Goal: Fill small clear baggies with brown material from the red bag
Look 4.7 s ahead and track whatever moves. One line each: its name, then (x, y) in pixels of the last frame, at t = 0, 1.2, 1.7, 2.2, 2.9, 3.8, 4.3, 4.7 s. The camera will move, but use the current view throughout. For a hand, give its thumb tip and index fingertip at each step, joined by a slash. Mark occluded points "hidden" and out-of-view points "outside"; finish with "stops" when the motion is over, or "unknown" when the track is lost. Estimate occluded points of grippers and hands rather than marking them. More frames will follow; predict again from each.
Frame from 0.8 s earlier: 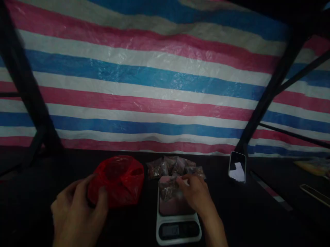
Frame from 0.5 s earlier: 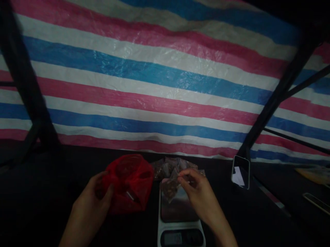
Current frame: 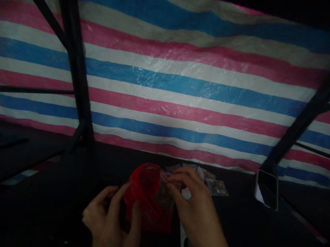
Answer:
red plastic bag: hidden (127, 186) (127, 186) (127, 186) (148, 188) (146, 187) stops
small clear zip baggie: (164, 191) (156, 200) (146, 198) (151, 194) (190, 183) (199, 199) (204, 208) (204, 205)
right hand: (170, 184)/(163, 184) (157, 181)/(156, 180) (148, 181)/(146, 179) (149, 181)/(149, 177) (184, 184)/(186, 175) (182, 177)/(174, 172) (215, 189)/(208, 187) (210, 190)/(207, 192)

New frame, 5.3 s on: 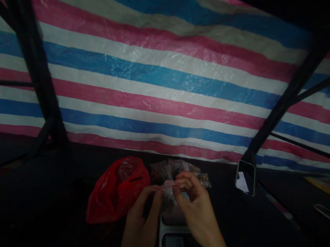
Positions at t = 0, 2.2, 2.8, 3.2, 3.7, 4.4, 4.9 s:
red plastic bag: (118, 189) (128, 180) (110, 218) (116, 222) (116, 216) (109, 222) (111, 220)
small clear zip baggie: (168, 197) (198, 176) stops
small clear plastic cup: hidden hidden hidden hidden (163, 188) (126, 193) (137, 199)
left hand: (160, 189)/(163, 190) (108, 189)/(115, 174) (78, 230)/(103, 190) (85, 242)/(109, 199) (92, 220)/(97, 193) (97, 202)/(100, 185) (102, 199)/(106, 184)
right hand: (171, 184)/(174, 180) (111, 201)/(112, 195) (124, 218)/(117, 215) outside/(108, 234) (162, 195)/(158, 184) (133, 200)/(123, 192) (144, 206)/(132, 195)

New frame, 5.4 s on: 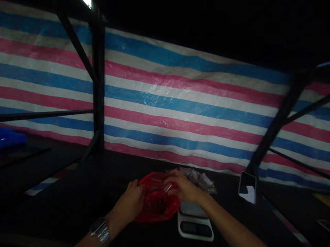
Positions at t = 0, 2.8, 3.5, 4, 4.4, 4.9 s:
red plastic bag: (156, 199) (157, 192) (159, 196) (149, 185) stops
small clear zip baggie: (205, 181) (205, 181) (206, 181) (201, 170) (172, 175) (163, 173)
small clear plastic cup: (168, 187) hidden (220, 206) stops
left hand: (140, 193)/(146, 194) (143, 203)/(149, 187) (158, 176)/(162, 175) (172, 175)/(175, 177) (175, 174)/(174, 184) (165, 171)/(164, 177)
right hand: (169, 195)/(163, 187) (172, 191)/(171, 194) (199, 172)/(199, 168) (203, 167)/(202, 170) (170, 177)/(172, 179) (166, 170)/(164, 172)

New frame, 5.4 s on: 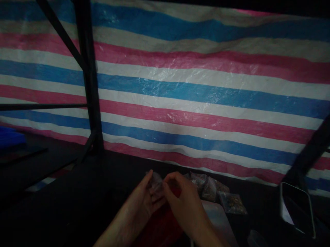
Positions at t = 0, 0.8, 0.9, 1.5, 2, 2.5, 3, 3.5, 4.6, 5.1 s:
small clear zip baggie: (156, 185) (156, 187) (156, 188) (161, 194) (181, 187) (237, 189) stops
small clear zip baggie: (233, 204) (233, 204) (233, 204) (233, 204) (233, 204) (233, 204) (224, 196) (190, 193) (156, 187) (161, 187)
left hand: (153, 174)/(160, 180) (165, 193)/(160, 174) (165, 196)/(162, 175) (168, 200)/(168, 183) (172, 200)/(170, 181) (169, 189)/(168, 177) (170, 189)/(170, 180) (188, 190)/(187, 196) (164, 180)/(160, 180) (168, 193)/(166, 177)
right hand: (166, 184)/(162, 184) (179, 214)/(173, 219) (176, 216)/(170, 222) (177, 204)/(170, 200) (195, 181)/(190, 182) (245, 188)/(244, 187) (217, 193)/(221, 189) (193, 185)/(193, 194) (166, 212)/(164, 205) (174, 229)/(172, 236)

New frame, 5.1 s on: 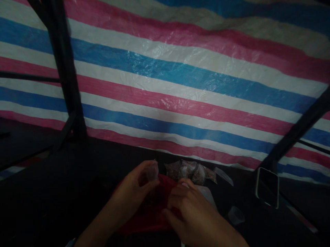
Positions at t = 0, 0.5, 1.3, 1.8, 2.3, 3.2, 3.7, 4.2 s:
red plastic bag: (148, 207) (155, 207) (153, 206) (154, 208) (161, 201) stops
small clear zip baggie: (224, 176) (224, 176) (224, 176) (224, 176) (224, 176) (233, 197) (236, 198) (242, 200)
small clear zip baggie: (152, 174) (156, 177) (160, 180) (154, 178) (162, 180) (228, 189) (229, 190) (231, 190)
small clear zip baggie: (210, 175) (210, 175) (210, 175) (210, 175) (210, 175) (210, 175) (209, 171) (167, 173)
left hand: (159, 179)/(157, 164) (162, 174)/(156, 166) (161, 196)/(159, 171) (158, 191)/(156, 168) (146, 187)/(159, 168) (147, 179)/(154, 164) (151, 174)/(159, 166) (169, 173)/(166, 166)
right hand: (165, 212)/(163, 219) (166, 209)/(168, 217) (162, 194)/(161, 199) (163, 191)/(158, 187) (167, 180)/(162, 177) (226, 184)/(227, 180) (206, 169)/(207, 165) (170, 178)/(166, 175)

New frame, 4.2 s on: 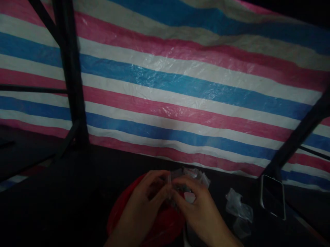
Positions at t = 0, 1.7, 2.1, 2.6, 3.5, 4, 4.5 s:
red plastic bag: (144, 213) (144, 213) (150, 209) (150, 208) (155, 209) (150, 205) (150, 205)
small clear zip baggie: (171, 185) (157, 188) (148, 183) (155, 184) (157, 182) (170, 184) (237, 193)
left hand: (171, 184)/(168, 176) (151, 172)/(159, 189) (158, 186)/(152, 174) (154, 192)/(156, 169) (155, 190)/(158, 169) (165, 183)/(164, 166) (149, 175)/(143, 162)
right hand: (173, 189)/(168, 185) (159, 194)/(155, 197) (162, 210)/(159, 209) (165, 228)/(162, 230) (164, 214)/(163, 214) (170, 188)/(169, 175) (240, 197)/(239, 186)

